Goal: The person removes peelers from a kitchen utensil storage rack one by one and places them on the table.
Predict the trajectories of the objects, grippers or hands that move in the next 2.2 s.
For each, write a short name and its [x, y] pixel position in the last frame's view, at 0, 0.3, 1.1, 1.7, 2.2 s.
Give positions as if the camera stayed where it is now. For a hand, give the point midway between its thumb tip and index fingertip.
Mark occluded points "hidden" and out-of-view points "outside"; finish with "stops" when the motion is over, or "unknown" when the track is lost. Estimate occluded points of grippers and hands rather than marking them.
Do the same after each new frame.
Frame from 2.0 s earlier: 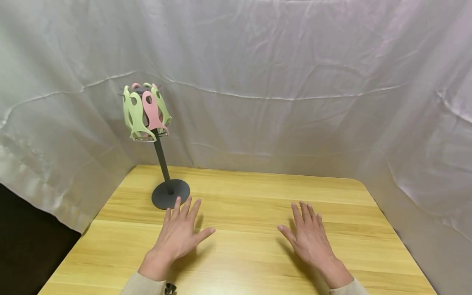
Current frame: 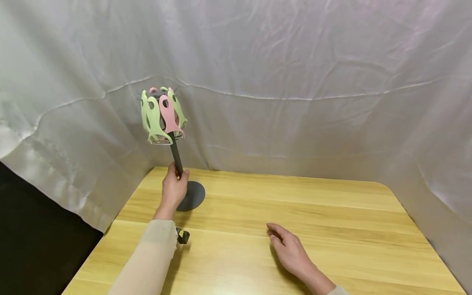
right hand: [269, 229] [266, 227] [255, 215] unknown

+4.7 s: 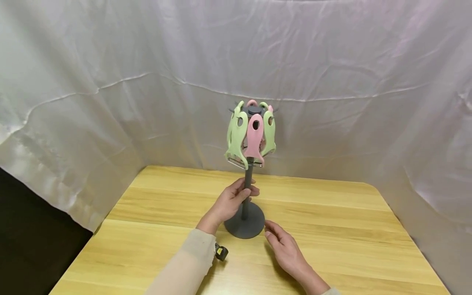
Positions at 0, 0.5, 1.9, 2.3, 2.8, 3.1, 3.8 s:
right hand: [266, 225] [267, 224] [268, 179] [267, 163] [264, 152] [263, 149] [261, 148]

